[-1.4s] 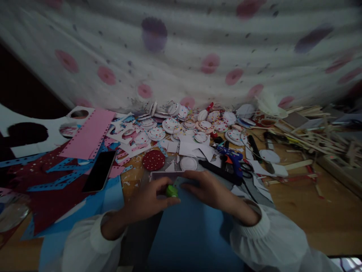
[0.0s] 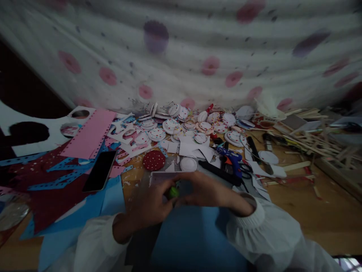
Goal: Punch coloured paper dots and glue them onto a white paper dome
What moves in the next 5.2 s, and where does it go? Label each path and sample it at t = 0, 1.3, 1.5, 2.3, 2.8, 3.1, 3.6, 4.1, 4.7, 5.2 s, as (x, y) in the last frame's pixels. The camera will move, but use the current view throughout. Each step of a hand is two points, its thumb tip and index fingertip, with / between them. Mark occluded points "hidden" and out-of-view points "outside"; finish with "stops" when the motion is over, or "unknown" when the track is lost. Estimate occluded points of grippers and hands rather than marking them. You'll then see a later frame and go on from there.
small green paper punch: (173, 193) (170, 183) (168, 181) (183, 179) (192, 178) (178, 164) (168, 172) (166, 175) (166, 172) (167, 176)
blue paper sheet with punched edge: (193, 233) (198, 236) (196, 231) (185, 242) (187, 232) (180, 215) (173, 209) (173, 213) stops
right hand: (178, 202)/(168, 182) (212, 186)/(211, 192) (222, 184)/(222, 187) (178, 195)/(167, 182) (188, 183)/(185, 174) (176, 171)/(172, 159) (164, 175)/(165, 173) (163, 176)/(163, 175) (161, 173)/(163, 172) (162, 180)/(164, 176)

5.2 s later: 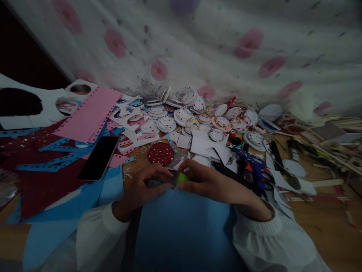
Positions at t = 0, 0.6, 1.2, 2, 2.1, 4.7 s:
small green paper punch: (182, 180) (183, 185) (183, 193) (183, 197) (183, 197) (189, 191)
blue paper sheet with punched edge: (184, 230) (186, 230) (190, 236) (193, 245) (193, 245) (199, 246)
left hand: (169, 184)/(170, 177) (172, 188)/(174, 182) (174, 191)/(175, 186) (174, 192)/(176, 185) (174, 191)/(176, 183) (168, 194)/(166, 196)
right hand: (177, 185)/(177, 178) (180, 198)/(175, 189) (183, 209)/(176, 199) (184, 211)/(175, 200) (184, 210)/(173, 199) (190, 204)/(178, 190)

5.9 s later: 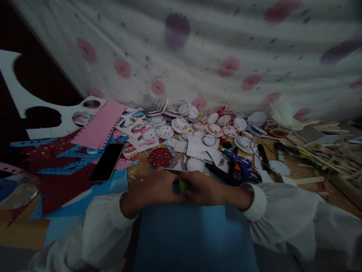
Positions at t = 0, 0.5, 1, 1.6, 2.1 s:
black smartphone: (107, 162) (114, 154) (111, 156) (111, 155) (106, 162)
left hand: (188, 201)/(183, 190) (129, 154)/(120, 148) (122, 155)/(103, 150) (122, 155)/(100, 149) (101, 143)/(99, 143)
right hand: (185, 194)/(175, 185) (185, 199)/(182, 188) stops

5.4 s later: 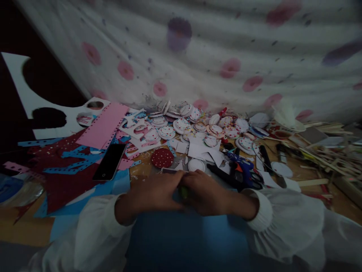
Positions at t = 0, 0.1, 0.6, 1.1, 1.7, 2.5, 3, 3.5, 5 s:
small green paper punch: (184, 193) (183, 193) (182, 191) (184, 180) (187, 181) (186, 202) (184, 201) (180, 204) (184, 201)
blue paper sheet with punched edge: (188, 236) (189, 236) (187, 236) (185, 235) (183, 234) (180, 244) (180, 244) (180, 245) (176, 245)
left hand: (186, 209)/(188, 176) (187, 208)/(189, 176) (189, 202)/(190, 171) unknown
right hand: (185, 201)/(179, 192) (183, 202)/(178, 191) (182, 201)/(180, 194) (182, 178)/(180, 183) (183, 182)/(183, 187) (188, 217)/(184, 206) (186, 214)/(182, 204) (184, 211)/(171, 197) (187, 211)/(178, 200)

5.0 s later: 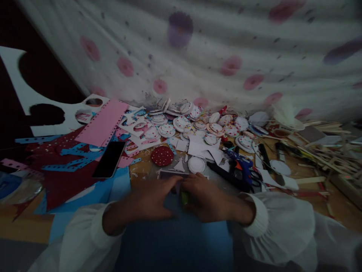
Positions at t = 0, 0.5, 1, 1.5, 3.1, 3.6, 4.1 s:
blue paper sheet with punched edge: (176, 241) (178, 237) (172, 235) (169, 237) hidden (172, 238) (168, 236)
left hand: (175, 213)/(184, 180) (186, 208)/(188, 175) (167, 200)/(181, 178) (167, 202)/(180, 183) unknown
right hand: (187, 208)/(179, 197) (183, 200)/(172, 192) (188, 208)/(180, 193) (187, 209)/(182, 196) (189, 201)/(179, 191) (183, 204)/(172, 196) (191, 207)/(184, 196)

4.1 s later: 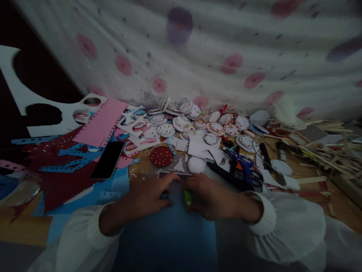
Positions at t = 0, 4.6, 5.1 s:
small green paper punch: (187, 197) outside hidden
blue paper sheet with punched edge: (167, 239) outside hidden
right hand: (190, 209)/(184, 197) outside unknown

